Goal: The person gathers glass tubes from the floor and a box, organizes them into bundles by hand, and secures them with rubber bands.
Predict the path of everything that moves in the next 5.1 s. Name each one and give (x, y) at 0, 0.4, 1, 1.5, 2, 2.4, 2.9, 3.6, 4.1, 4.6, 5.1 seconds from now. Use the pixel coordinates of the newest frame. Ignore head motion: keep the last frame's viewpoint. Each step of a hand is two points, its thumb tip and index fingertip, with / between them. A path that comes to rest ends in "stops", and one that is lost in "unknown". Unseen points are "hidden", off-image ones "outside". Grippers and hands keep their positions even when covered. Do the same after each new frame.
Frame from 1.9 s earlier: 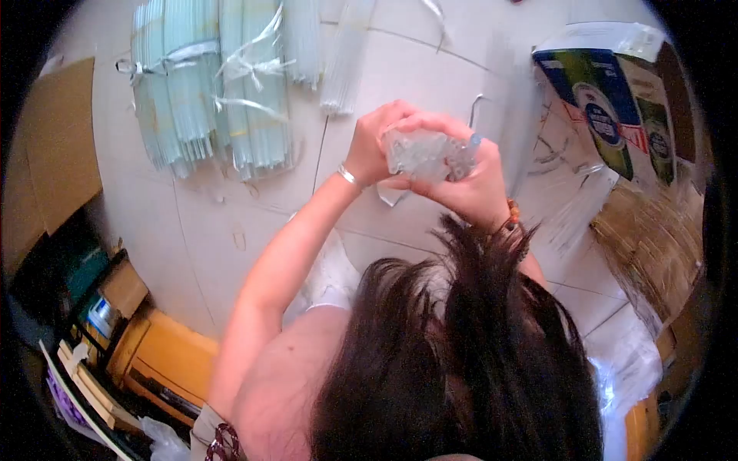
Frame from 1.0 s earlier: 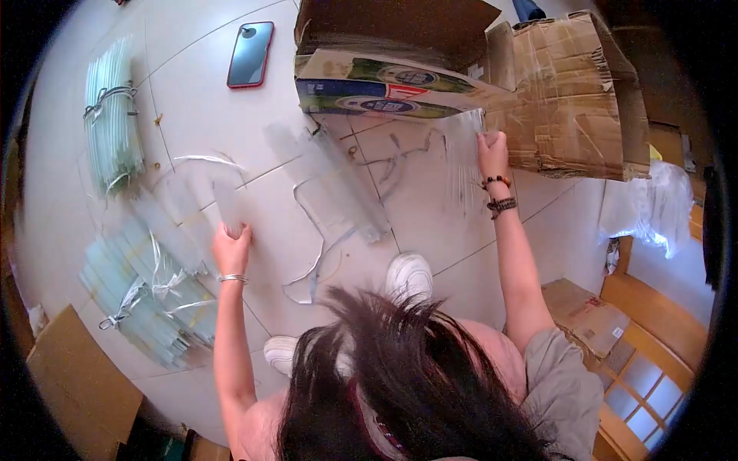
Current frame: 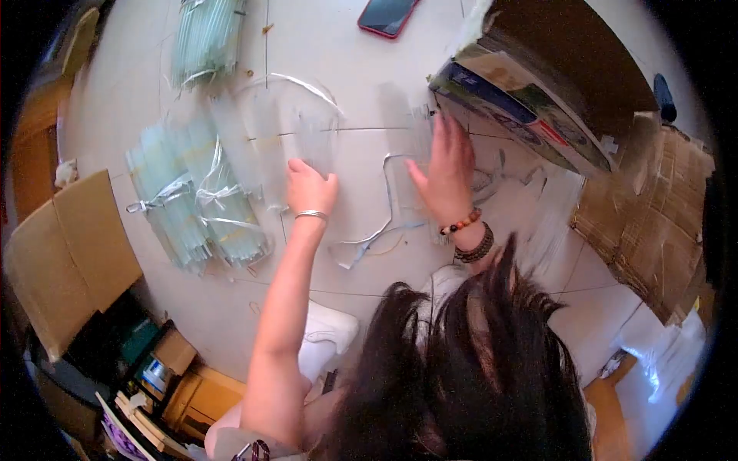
bunch of clear glass tubes: (314, 148) (310, 172) (323, 189) stops
large rubber-banded bundle of glass tubes: (424, 144) (436, 169) (438, 185) (419, 177) (432, 156) (437, 162) (429, 146) (437, 201) (425, 208) (426, 223) (420, 224)
left hand: (327, 176)/(299, 167) (348, 179)/(297, 166) (444, 201)/(417, 175) (435, 210)/(435, 200) (436, 205)/(412, 190) (408, 197)/(385, 177) (439, 170)/(401, 146) (422, 191)/(401, 174) (431, 227)/(390, 168) (434, 219)/(399, 177) (430, 215)/(400, 173)
right hand: (411, 160)/(437, 116) (424, 189)/(460, 146) (438, 186)/(437, 175) (438, 218)/(441, 186) (449, 169)/(448, 161) (422, 167)/(432, 157) (417, 183)/(425, 154) (408, 199)/(405, 169) (417, 216)/(409, 181) (430, 216)/(421, 181) (456, 227)/(443, 184)

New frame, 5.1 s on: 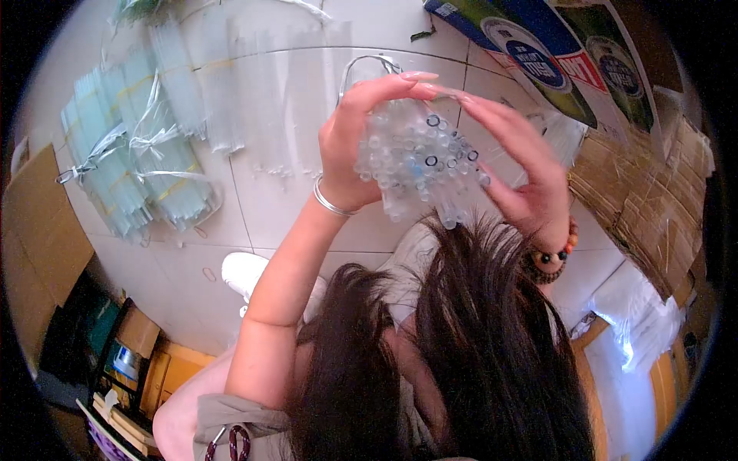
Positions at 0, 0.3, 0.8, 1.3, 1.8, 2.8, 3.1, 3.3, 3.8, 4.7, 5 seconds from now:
large rubber-banded bundle of glass tubes: (417, 159) (414, 155) (418, 160) (413, 157) (406, 154) (403, 150) (396, 152) (390, 153) (385, 154) (388, 151) (394, 153)
few dark-rimmed glass tubes: hidden hidden (472, 158) (487, 148) (624, 243) (552, 132) (549, 138) (545, 154) (587, 221) (553, 159) (528, 157)
left hand: (441, 144)/(405, 79) (438, 137)/(406, 78) (438, 141)/(408, 79) (439, 143)/(404, 78) (435, 142)/(400, 79) (407, 131)/(411, 101) (405, 143)/(408, 104) (403, 146)/(406, 106) (400, 147)/(399, 106) (393, 129)/(403, 105) (399, 130)/(410, 105)
right hand: (475, 164)/(468, 100) (512, 165)/(512, 136) (476, 156)/(479, 135) (483, 146)/(485, 122) unknown

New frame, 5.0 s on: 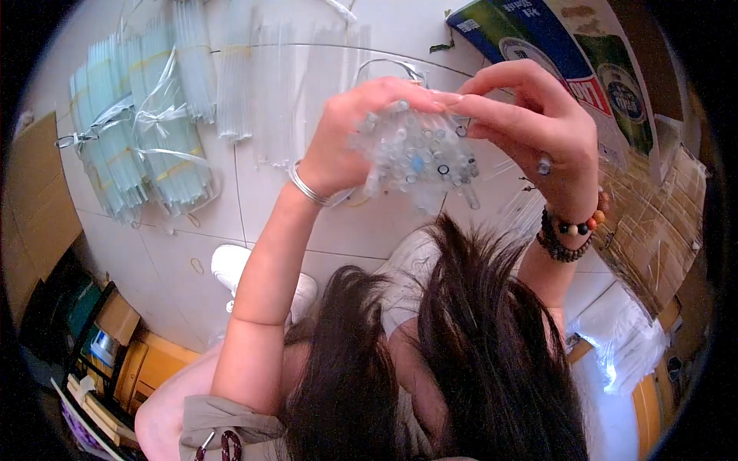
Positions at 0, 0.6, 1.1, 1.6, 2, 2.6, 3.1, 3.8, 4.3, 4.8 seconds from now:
large rubber-banded bundle of glass tubes: (415, 152) (417, 153) (431, 156) (443, 157) (447, 157) (454, 151) (460, 151) (442, 149) (447, 153) (446, 156)
few dark-rimmed glass tubes: (543, 166) (586, 209) (616, 234) (540, 233) (545, 216) (570, 212) (559, 205) (563, 206) (567, 220) (570, 217)
left hand: (423, 131)/(435, 109) (429, 137)/(438, 109) (441, 152)/(451, 111) (451, 154)/(460, 114) (447, 143)/(462, 115) (448, 144)/(460, 111) (453, 138)/(465, 110) (435, 141)/(449, 109) (443, 146)/(456, 109) (440, 145)/(455, 108)
right hand: (484, 130)/(460, 104) (657, 330)/(657, 281) (549, 267)/(584, 200) (505, 196)/(505, 163) (512, 187)/(515, 160) (518, 182)/(525, 166) (524, 171)/(531, 148) (507, 157)/(513, 125) (509, 161)/(521, 141) (504, 160)/(517, 145)

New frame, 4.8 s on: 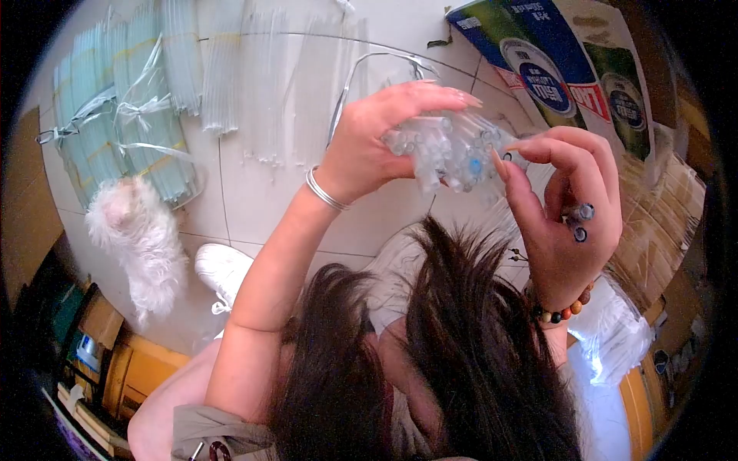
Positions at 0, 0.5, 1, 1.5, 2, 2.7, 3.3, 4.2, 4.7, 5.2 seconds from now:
large rubber-banded bundle of glass tubes: (452, 154) (451, 152) (462, 117) (451, 166) (443, 163) (453, 162) (461, 162) (460, 157) (470, 154) (464, 145)
handful of clear glass tubes: hidden hidden hidden hidden hidden hidden hidden (405, 162) (379, 133) (258, 51)
left hand: (446, 143)/(464, 106) (437, 134)/(450, 99) (458, 140)/(455, 73) (468, 162)/(459, 105) (449, 212)/(449, 106) (439, 211)/(452, 106) (429, 144)/(444, 122) (419, 144)/(425, 115) (409, 121)/(399, 89) (267, 25)/(253, 14)
right hand: (514, 162)/(532, 149) (505, 163)/(522, 144) (474, 184)/(518, 78) (437, 155)/(434, 102) (434, 167)/(430, 107) (440, 144)/(432, 94) (455, 129)/(435, 90) (445, 128)/(430, 83) (442, 138)/(432, 84) (439, 145)/(435, 87)

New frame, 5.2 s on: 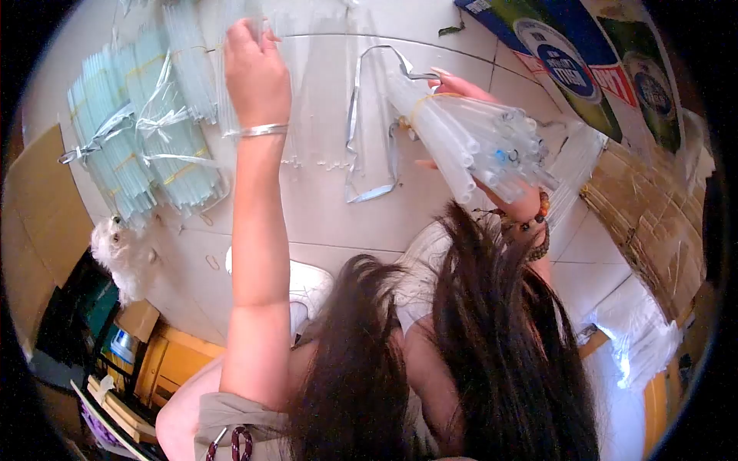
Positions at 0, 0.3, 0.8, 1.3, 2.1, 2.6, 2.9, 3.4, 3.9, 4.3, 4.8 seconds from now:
large rubber-banded bundle of glass tubes: (479, 141) (468, 140) (462, 134) (430, 163) (424, 178) (424, 183) (421, 185) (434, 185) (440, 193) (430, 187) (438, 191)
few dark-rimmed glass tubes: hidden hidden hidden hidden (550, 188) (567, 251) (563, 242) (560, 241) (557, 246) (568, 255) (548, 246)
handful of clear glass tubes: (263, 58) (277, 70) (280, 102) stops
left hand: (266, 32)/(250, 24) (299, 33)/(279, 19) (406, 135)/(348, 24) (412, 275)/(476, 113) (422, 267)/(452, 136) (418, 270)/(451, 136) (413, 273)/(442, 131) (456, 229)/(461, 131) (446, 192)/(459, 140) (457, 200)/(438, 135) (457, 181)/(446, 138)
right hand: (453, 141)/(442, 79) (444, 141)/(435, 81) (435, 142)/(426, 80) (418, 165)/(425, 110) (468, 208)/(481, 114) (463, 239)/(506, 187) (455, 235)/(502, 182) (467, 224)/(511, 156) (463, 231)/(503, 147) (457, 231)/(523, 189) (444, 237)/(504, 142)

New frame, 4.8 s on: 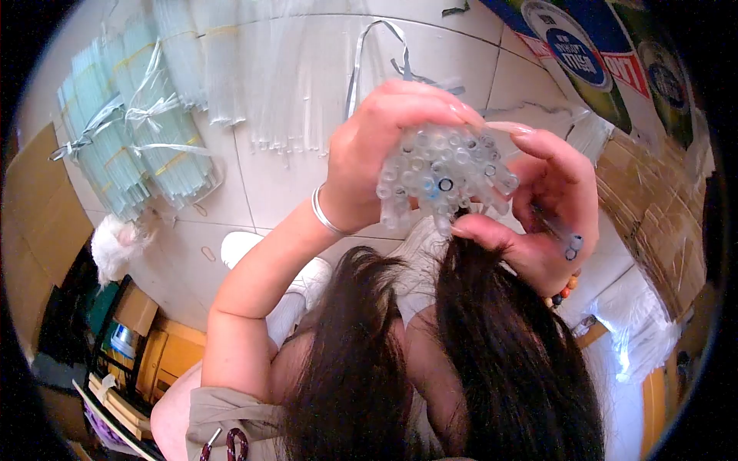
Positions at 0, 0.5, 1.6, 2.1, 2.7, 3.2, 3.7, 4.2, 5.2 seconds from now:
large rubber-banded bundle of glass tubes: (445, 175) (448, 175) (464, 170) (475, 141) (389, 118) (386, 121) (387, 122) (388, 122) (423, 168)
few dark-rimmed glass tubes: (565, 239) (566, 240) (566, 232) (551, 257) (642, 263) (626, 287) (591, 232) (580, 236) (575, 153)
left hand: (464, 164)/(454, 116) (464, 158)/(459, 116) (476, 171)/(477, 108) (480, 140)/(460, 75) (449, 153)/(393, 64) (446, 149)/(386, 71) unknown
right hand: (451, 226)/(518, 122) (464, 235)/(507, 126) (473, 219)/(522, 119) (455, 207)/(478, 190) unknown

